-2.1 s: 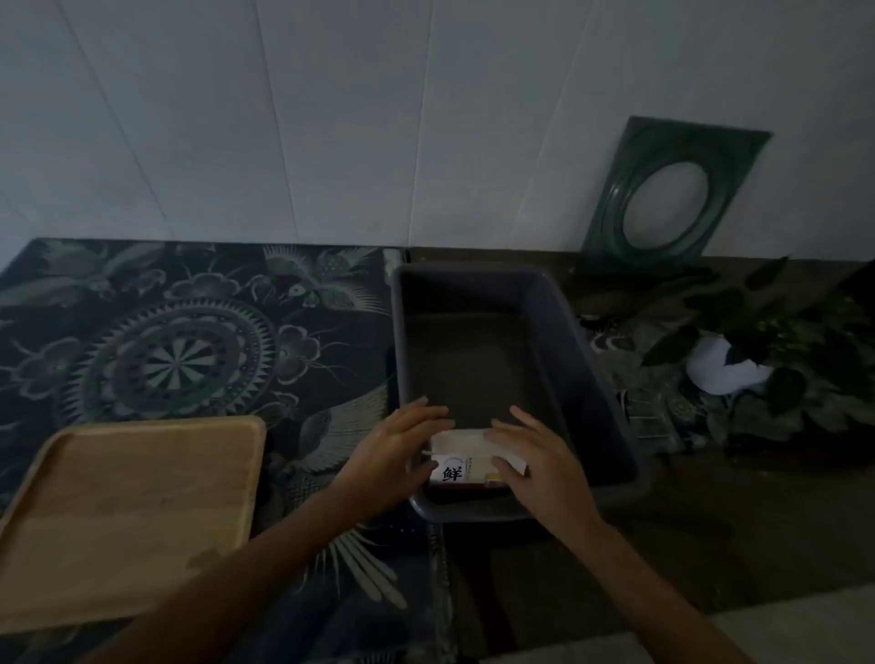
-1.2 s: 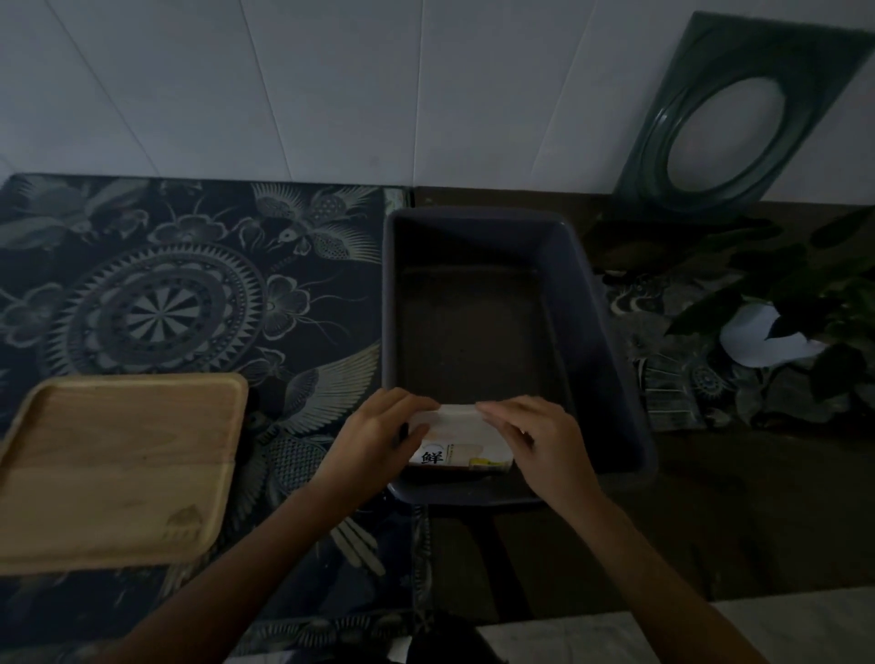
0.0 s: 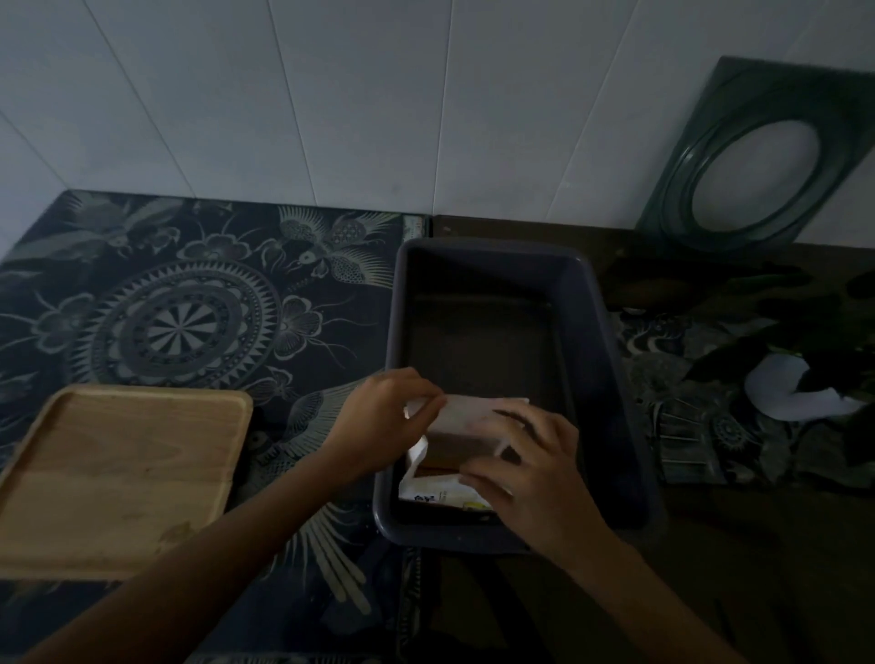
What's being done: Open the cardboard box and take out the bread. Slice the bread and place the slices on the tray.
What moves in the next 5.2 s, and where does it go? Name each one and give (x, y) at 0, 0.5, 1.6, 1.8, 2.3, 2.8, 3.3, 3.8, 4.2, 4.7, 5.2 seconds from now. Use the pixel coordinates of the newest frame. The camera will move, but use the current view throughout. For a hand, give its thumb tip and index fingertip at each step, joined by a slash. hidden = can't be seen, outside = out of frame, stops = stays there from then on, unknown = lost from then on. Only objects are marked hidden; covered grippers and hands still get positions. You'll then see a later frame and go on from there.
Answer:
white paper bread package: (455, 452) (452, 441) (460, 426) (461, 424) (457, 449) (456, 436) (452, 425) (460, 475) (459, 450) stops
slice of bread: hidden (465, 492) hidden hidden hidden hidden (428, 478) (463, 428) (478, 360) (435, 333) (293, 344)
left hand: (442, 398)/(445, 399) (433, 371)/(432, 373) (438, 389)/(442, 391) (432, 389)/(436, 392) (428, 392)/(426, 353) (428, 385)/(422, 356) (432, 385)/(423, 365) (410, 362)/(430, 356) (458, 355)/(448, 289) (397, 332)/(384, 281) (239, 345)/(241, 310)
right hand: (462, 478)/(468, 475) (468, 546)/(466, 542) (448, 463)/(445, 446) (428, 468)/(428, 434) unknown

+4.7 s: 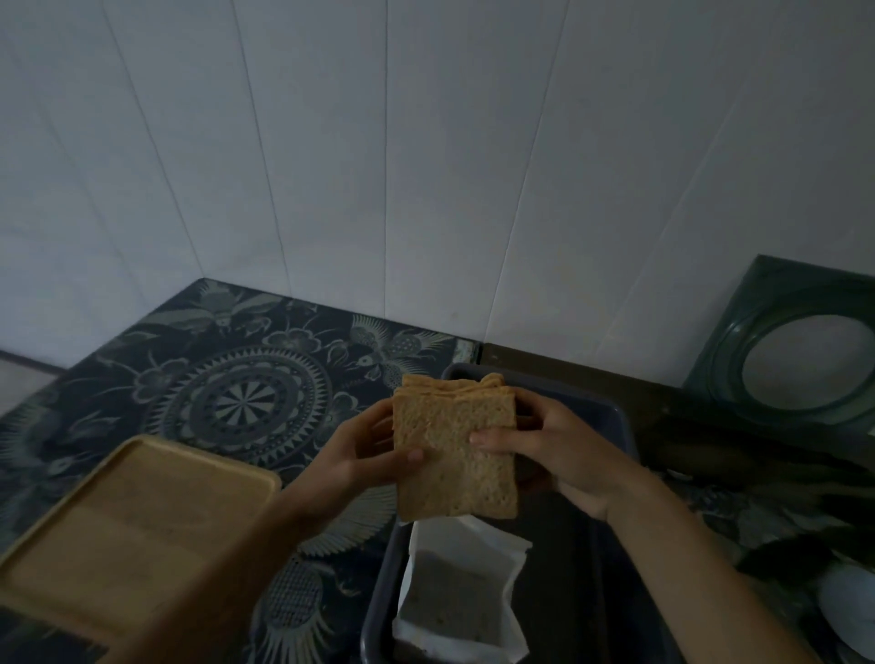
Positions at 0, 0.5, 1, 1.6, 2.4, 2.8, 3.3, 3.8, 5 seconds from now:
slice of bread: (455, 457) (324, 440) (195, 476) (137, 572) (146, 585) (143, 589) (119, 542) (66, 515) (48, 544)
left hand: (422, 450)/(421, 401) (292, 432)/(301, 403) (167, 462)/(192, 438) (128, 545)/(145, 535) (117, 572)/(134, 563) (118, 574)/(118, 577) (90, 544)/(99, 538) (47, 512)/(48, 506) (21, 520)/(16, 539)
right hand: (475, 443)/(472, 397) (341, 425)/(364, 397) (221, 466)/(240, 457) (164, 571)/(176, 567) (167, 582)/(182, 575) (172, 581)/(193, 571) (153, 531)/(169, 529) (101, 506)/(117, 503) (97, 530)/(119, 534)

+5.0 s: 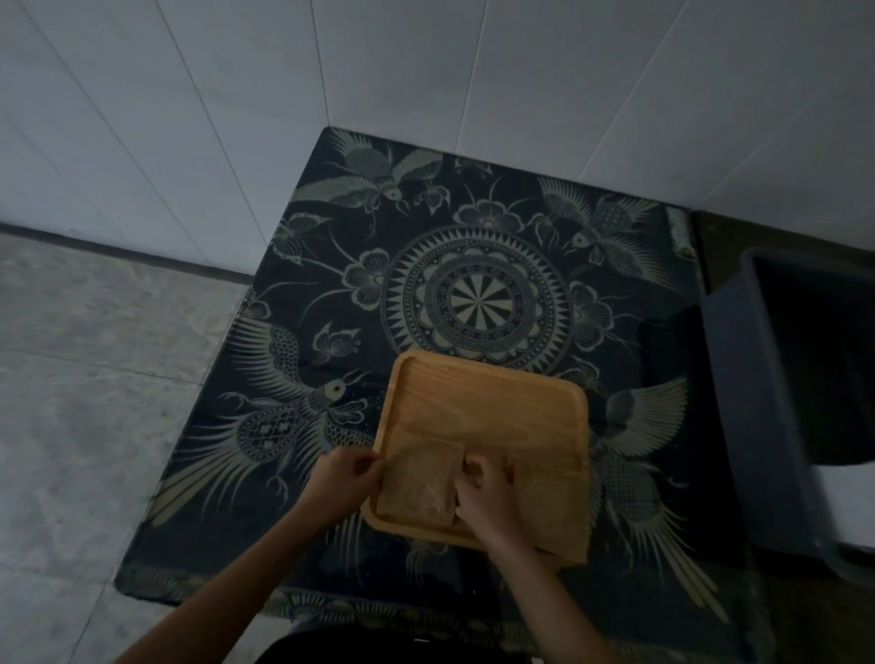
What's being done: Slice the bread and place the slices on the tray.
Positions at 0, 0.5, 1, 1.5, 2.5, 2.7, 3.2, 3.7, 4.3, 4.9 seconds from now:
slice of bread: (550, 509) (550, 509) (550, 509) (550, 509) (540, 511) (541, 509) (534, 468) (457, 401) (437, 397) (436, 399)
left hand: (380, 462)/(387, 480) (383, 463)/(391, 476) (387, 460)/(391, 466) (476, 440)/(476, 435) (520, 497)/(510, 480) (517, 495)/(513, 477) (510, 451)/(506, 432) (424, 392)/(425, 374) (409, 374)/(406, 363) (409, 382)/(412, 379)
right hand: (453, 461)/(456, 458) (454, 463)/(458, 458) (453, 466)/(455, 460) (538, 442)/(533, 445) (569, 504)/(572, 495) (565, 502)/(569, 493) (557, 481)/(565, 462) (480, 403)/(491, 390) (461, 399)/(472, 386) (463, 405)/(470, 387)

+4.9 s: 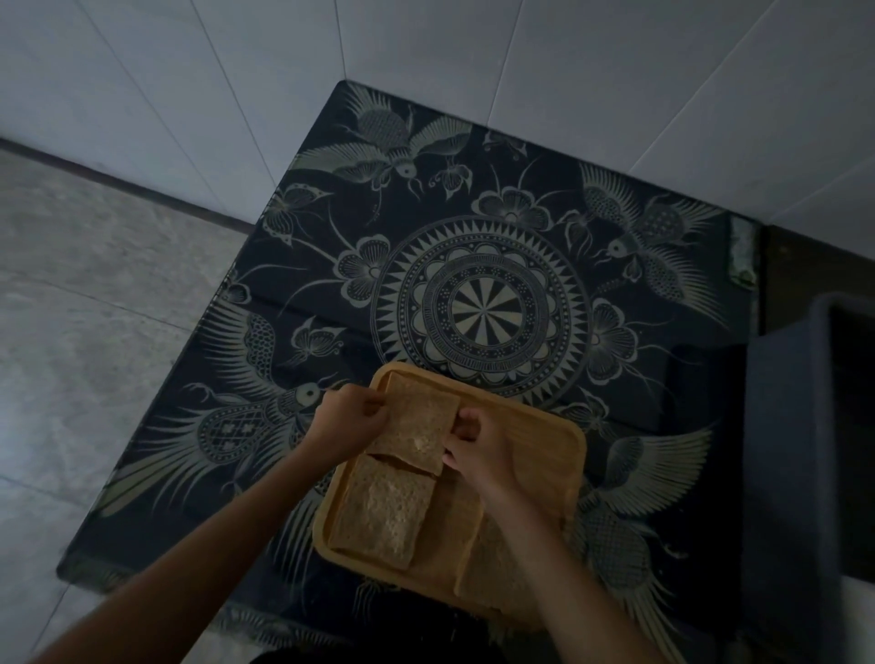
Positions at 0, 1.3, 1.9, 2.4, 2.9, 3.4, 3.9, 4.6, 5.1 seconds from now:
slice of bread: (500, 565) (500, 565) (500, 565) (507, 560) (505, 567) (520, 554) (544, 477) (531, 471) (529, 470)
left hand: (384, 404)/(390, 397) (398, 436)/(395, 409) (472, 520)/(468, 495) (486, 548)/(479, 524) (477, 552)/(473, 534) (493, 530)/(489, 513) (517, 461)/(519, 445) (500, 457)/(507, 444) (501, 454)/(509, 438)
right hand: (444, 433)/(456, 412) (473, 449)/(487, 428) (560, 529)/(569, 514) (546, 562)/(547, 552) (541, 563)/(543, 549) (543, 546)/(555, 534) (567, 476)/(579, 460) (558, 469)/(568, 453) (562, 474)/(569, 454)

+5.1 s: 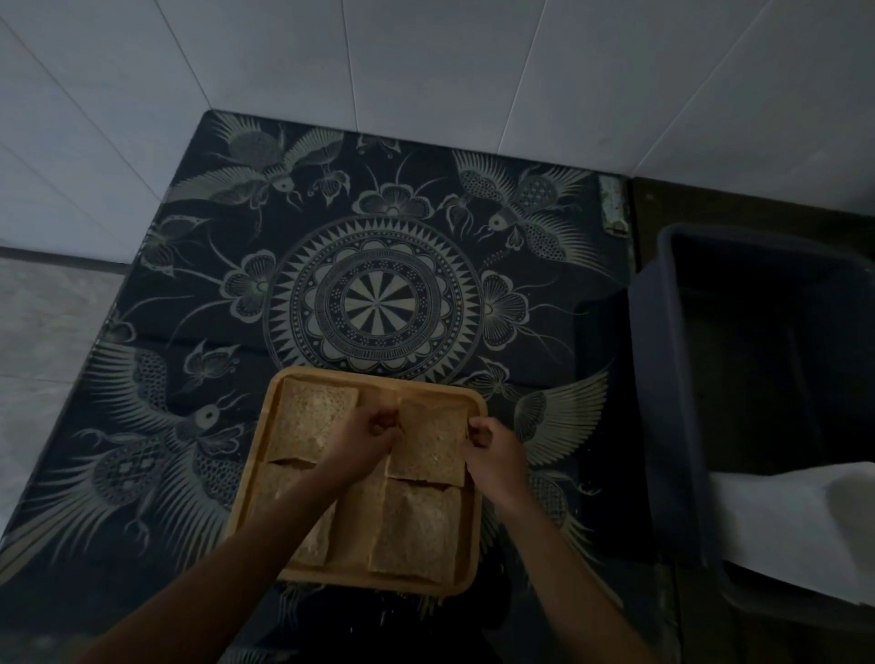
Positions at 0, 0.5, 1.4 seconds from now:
left hand: (398, 431)/(405, 414) (386, 442)/(383, 417) (389, 497)/(382, 471)
right hand: (463, 438)/(471, 419) (471, 455)/(478, 430) (449, 501)/(465, 483)

